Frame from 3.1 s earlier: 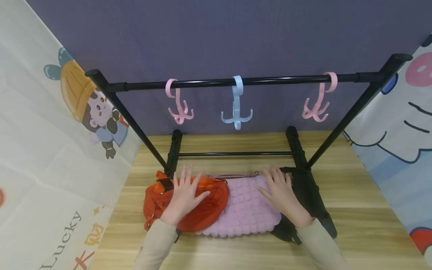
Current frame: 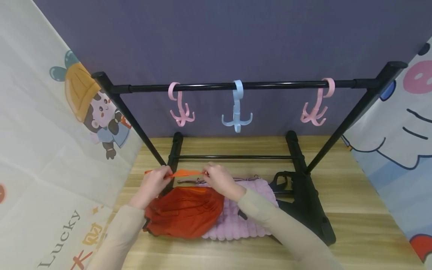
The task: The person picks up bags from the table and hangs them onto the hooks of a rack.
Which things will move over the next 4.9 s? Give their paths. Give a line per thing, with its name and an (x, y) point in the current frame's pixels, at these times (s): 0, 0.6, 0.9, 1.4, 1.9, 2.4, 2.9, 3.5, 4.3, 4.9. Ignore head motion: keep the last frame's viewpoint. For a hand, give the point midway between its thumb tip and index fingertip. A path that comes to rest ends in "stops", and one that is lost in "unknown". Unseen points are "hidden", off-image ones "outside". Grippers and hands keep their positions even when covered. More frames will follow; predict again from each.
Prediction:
orange waist bag: (185, 211) (190, 198) (193, 187) (192, 174) (192, 166) (190, 162) (189, 163) (189, 162) (194, 158) (197, 157)
left hand: (171, 178) (168, 172) (168, 160) (168, 139) (167, 124) (165, 119) (165, 119) (165, 120) (170, 122) (173, 122)
right hand: (204, 175) (208, 164) (209, 147) (204, 123) (200, 107) (198, 104) (199, 107) (196, 110) (196, 114) (200, 114)

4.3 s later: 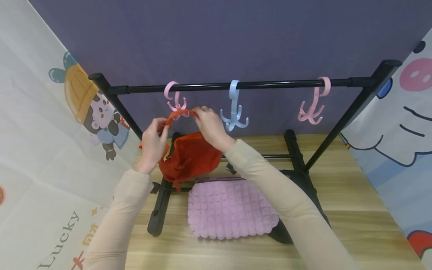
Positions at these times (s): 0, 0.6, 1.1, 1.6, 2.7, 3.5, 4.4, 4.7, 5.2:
orange waist bag: (191, 157) (195, 156) (199, 149) stops
left hand: (168, 122) (171, 122) (181, 132) (204, 149) (225, 178) (219, 180) (217, 180) (216, 184) (214, 188)
right hand: (193, 114) (198, 114) (202, 127) (219, 151) (245, 171) (248, 178) (246, 179) stops

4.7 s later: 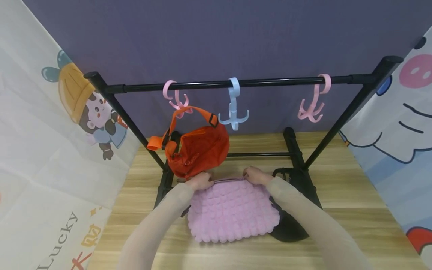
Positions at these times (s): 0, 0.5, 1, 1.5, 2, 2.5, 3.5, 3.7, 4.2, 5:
pink quilted handbag: (233, 211) (234, 215) (234, 218) (235, 219) (234, 221) (234, 222) (235, 218) (236, 211) (238, 199) (242, 181)
left hand: (215, 183) (214, 188) (213, 189) (215, 187) (218, 186) (218, 185) (218, 183) (217, 180) (218, 166) (221, 140)
right hand: (245, 178) (246, 180) (244, 183) (243, 183) (241, 180) (243, 175) (251, 175) (252, 174) (258, 159) (263, 131)

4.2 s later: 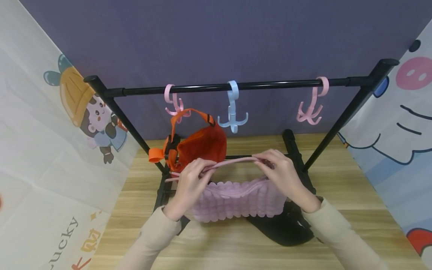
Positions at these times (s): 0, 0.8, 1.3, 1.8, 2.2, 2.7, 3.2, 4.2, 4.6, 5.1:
pink quilted handbag: (238, 201) (241, 180) (243, 172) (244, 168) (243, 166) (241, 167) (238, 167) stops
left hand: (217, 168) (221, 142) (224, 131) (229, 129) (228, 128) (225, 128) (222, 127) (222, 129) (222, 130) (220, 134)
right hand: (257, 162) (262, 133) (263, 116) (262, 108) (258, 106) (255, 110) (253, 114) (252, 120) (253, 122) (261, 127)

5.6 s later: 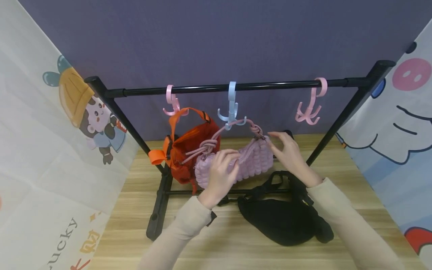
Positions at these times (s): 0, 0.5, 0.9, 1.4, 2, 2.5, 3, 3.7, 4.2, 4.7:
black crescent bag: (282, 221) (282, 221) (282, 221) (282, 221) (284, 220) (284, 221) (284, 222) (284, 227) (283, 230) (282, 233)
left hand: (241, 158) (255, 177) (260, 187) (264, 192) (262, 194) (261, 196) (260, 194) (259, 190) (260, 186) (263, 183)
right hand: (273, 139) (282, 153) (286, 161) (284, 170) (285, 175) (285, 177) (287, 180) (287, 183) (281, 181) (278, 186)

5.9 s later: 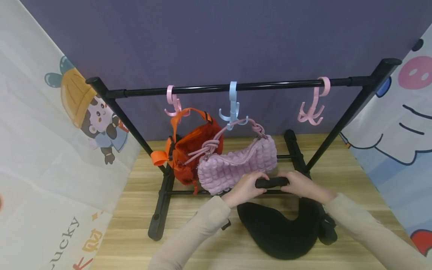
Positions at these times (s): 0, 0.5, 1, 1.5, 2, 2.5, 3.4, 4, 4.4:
black crescent bag: (283, 237) (283, 236) (283, 230) (284, 204) (293, 201) (299, 187) (305, 175) (305, 168) (304, 169)
left hand: (270, 186) (271, 183) (272, 183) (278, 181) (283, 171) (288, 156) (294, 123) (296, 111) (296, 110)
right hand: (282, 186) (286, 178) (294, 174) (306, 166) (318, 156) (328, 142) (341, 118) (340, 112) (338, 114)

